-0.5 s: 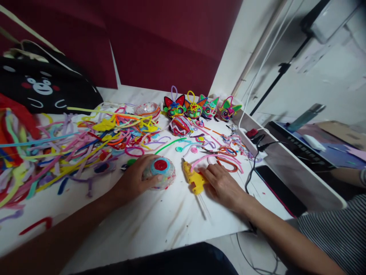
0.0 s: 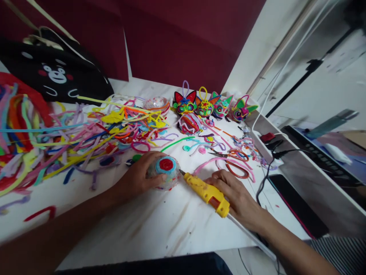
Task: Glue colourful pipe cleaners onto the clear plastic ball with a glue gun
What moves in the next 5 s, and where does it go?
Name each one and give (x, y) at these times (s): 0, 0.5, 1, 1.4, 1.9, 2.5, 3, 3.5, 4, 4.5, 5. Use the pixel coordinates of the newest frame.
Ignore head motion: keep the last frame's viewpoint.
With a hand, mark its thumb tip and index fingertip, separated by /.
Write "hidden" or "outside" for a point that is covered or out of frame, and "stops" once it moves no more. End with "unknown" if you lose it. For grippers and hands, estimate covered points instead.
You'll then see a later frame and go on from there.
yellow glue gun: (206, 193) (197, 198) (193, 201) (193, 202) (194, 201) (194, 203) (196, 201) (197, 200) stops
right hand: (210, 198)/(204, 185) (201, 204)/(196, 188) (201, 201)/(191, 191) (200, 201)/(193, 194) (201, 203)/(194, 193) (201, 204)/(194, 194) (204, 203)/(196, 193) stops

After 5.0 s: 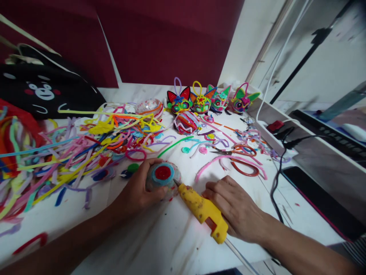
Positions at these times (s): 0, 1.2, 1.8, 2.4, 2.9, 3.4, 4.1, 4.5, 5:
yellow glue gun: (202, 210) (197, 204) (198, 209) (195, 218) (193, 219) (196, 215) (196, 215) (194, 221) (197, 215)
left hand: (167, 187)/(162, 164) (162, 191)/(163, 166) (152, 185)/(161, 166) (158, 189)/(162, 169) unknown
right hand: (209, 212)/(202, 201) (204, 211)/(198, 199) (200, 220)/(197, 202) (199, 228)/(196, 210) (199, 224)/(192, 209) (199, 222)/(196, 208) (200, 225)/(196, 209) (201, 228)/(194, 212) (203, 221)/(197, 209)

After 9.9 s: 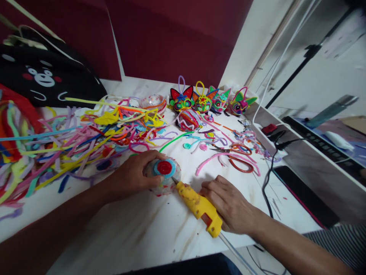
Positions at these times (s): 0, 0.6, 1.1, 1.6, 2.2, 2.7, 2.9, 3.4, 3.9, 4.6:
yellow glue gun: (200, 206) (199, 206) (198, 207) (195, 210) (199, 206) (201, 204) (205, 203) stops
pink pipe cleaner: (226, 154) (226, 154) (226, 154) (226, 154) (226, 154) (226, 154) (226, 154) (226, 154) (221, 168) (225, 184)
right hand: (206, 212)/(198, 200) (205, 211)/(198, 201) (206, 214)/(198, 202) (203, 216)/(194, 203) (206, 210)/(198, 201) (206, 209)/(201, 198) (209, 208)/(206, 197) (216, 179)/(205, 174) (197, 169)/(196, 172) (177, 181)/(178, 188)

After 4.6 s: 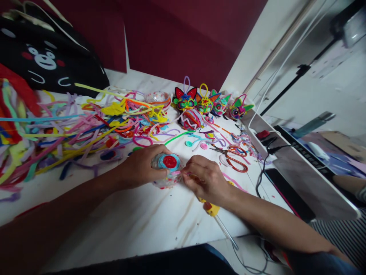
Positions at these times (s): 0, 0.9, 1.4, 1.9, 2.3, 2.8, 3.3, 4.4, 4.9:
pink pipe cleaner: (228, 178) (229, 179) (189, 169) hidden hidden hidden hidden hidden hidden
left hand: (166, 171)/(169, 161) (168, 172)/(170, 160) (168, 173)/(170, 160) (168, 172)/(169, 157) (167, 172)/(170, 159) (167, 170)/(168, 158) (167, 170)/(167, 160) (165, 169)/(163, 163) (165, 167)/(164, 150)
right hand: (183, 174)/(183, 180) (180, 173)/(183, 183) (182, 171)/(180, 175) (184, 168)/(184, 168) (184, 163)/(182, 164) (184, 159)/(181, 163) (178, 156)/(176, 162) (178, 153)/(178, 160) (176, 151)/(174, 156)

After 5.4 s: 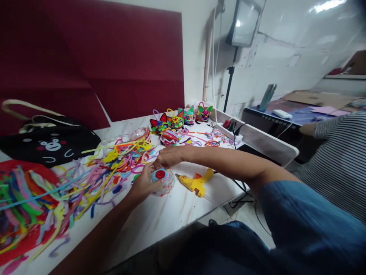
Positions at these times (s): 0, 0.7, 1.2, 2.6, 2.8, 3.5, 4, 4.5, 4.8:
right hand: (165, 167)/(160, 170) (163, 173)/(160, 169) (167, 174)/(165, 172) (169, 174)/(167, 174) (169, 173)/(167, 173) (168, 177)/(166, 176) (169, 175)/(167, 176) (168, 173)/(167, 173) (187, 170)/(186, 173)

